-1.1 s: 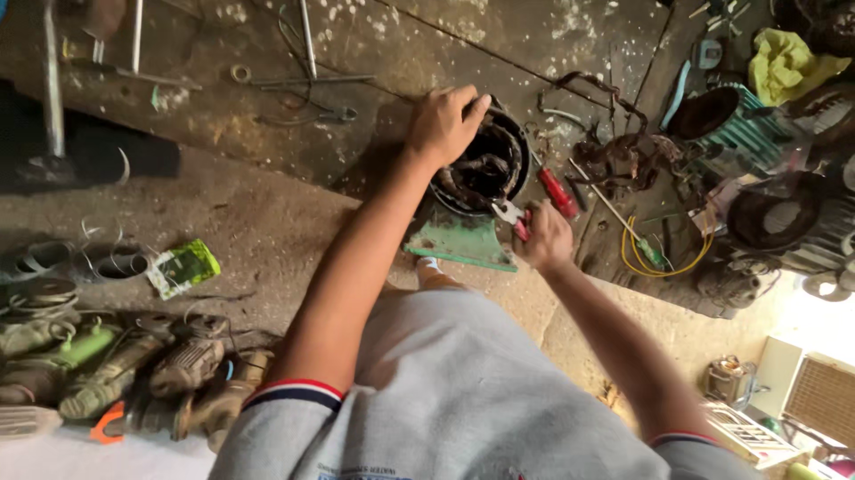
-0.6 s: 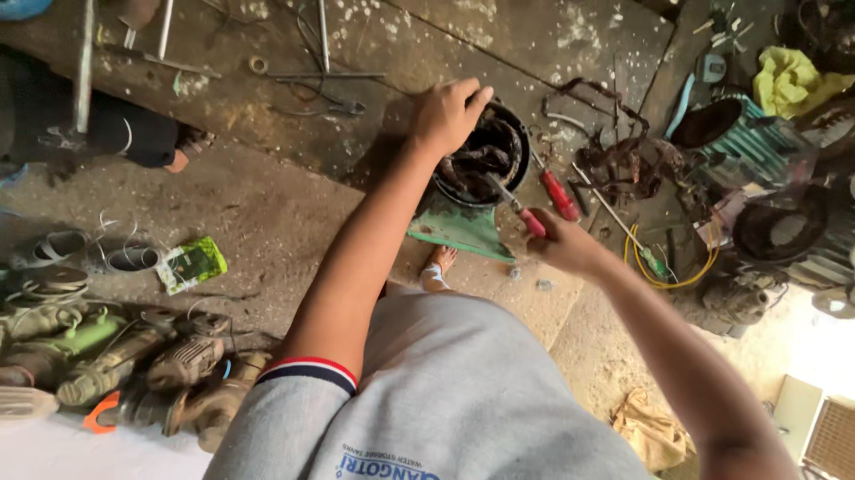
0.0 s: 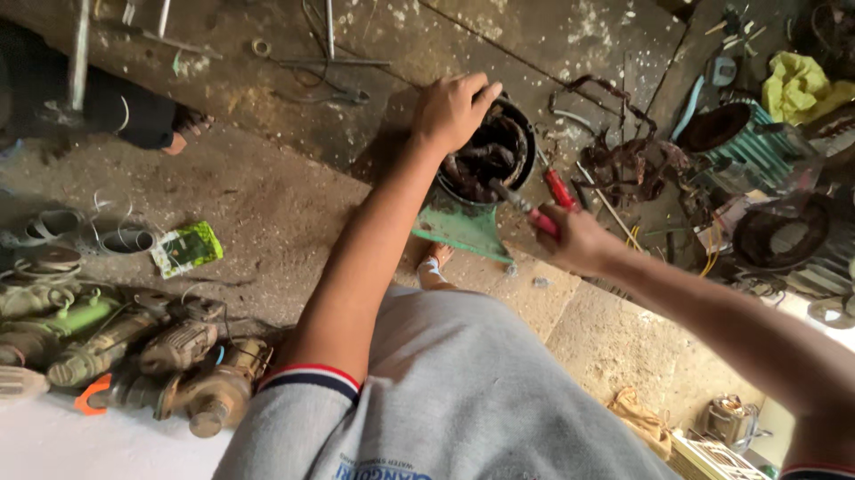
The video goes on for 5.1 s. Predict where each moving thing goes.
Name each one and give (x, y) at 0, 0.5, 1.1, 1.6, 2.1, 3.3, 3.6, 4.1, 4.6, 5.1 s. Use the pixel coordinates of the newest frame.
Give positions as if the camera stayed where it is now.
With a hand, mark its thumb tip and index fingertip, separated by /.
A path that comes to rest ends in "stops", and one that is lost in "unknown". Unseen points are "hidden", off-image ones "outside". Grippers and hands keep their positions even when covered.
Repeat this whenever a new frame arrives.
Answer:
red-handled pliers: (532, 213) (530, 206) (536, 213) (557, 228) (543, 216) (543, 205) (534, 212) (535, 212) (538, 218) (525, 211)
left hand: (499, 85)/(480, 92) (498, 82)/(481, 88) (516, 150)/(491, 143) (491, 171)/(484, 164) (515, 207)/(499, 140) (511, 81)/(477, 102) (507, 84)/(477, 105) (500, 80)/(473, 103) (501, 82)/(476, 100) (498, 76)/(473, 94)
right hand: (538, 237)/(538, 240) (531, 206)/(537, 193) (548, 234)/(574, 194) (560, 249)/(576, 236) (546, 244)/(537, 233) (553, 234)/(550, 231) (537, 209)/(547, 196) (545, 252)/(530, 233) (535, 245)/(533, 239) (525, 221)/(533, 200)

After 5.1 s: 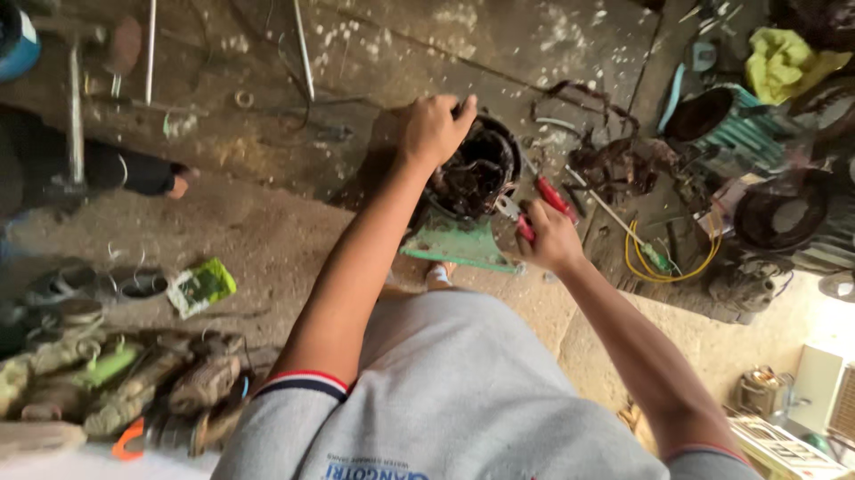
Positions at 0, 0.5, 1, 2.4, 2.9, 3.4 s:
left hand: (474, 95)/(453, 115) (472, 96)/(452, 121) (471, 98)/(451, 117) (489, 187)/(462, 136) (480, 155)/(467, 124) (468, 115)/(456, 115)
right hand: (521, 230)/(526, 209) (526, 260)/(503, 255) (543, 250)/(522, 248) (535, 265)/(520, 245) (516, 230)/(510, 239) (507, 238)/(509, 223)

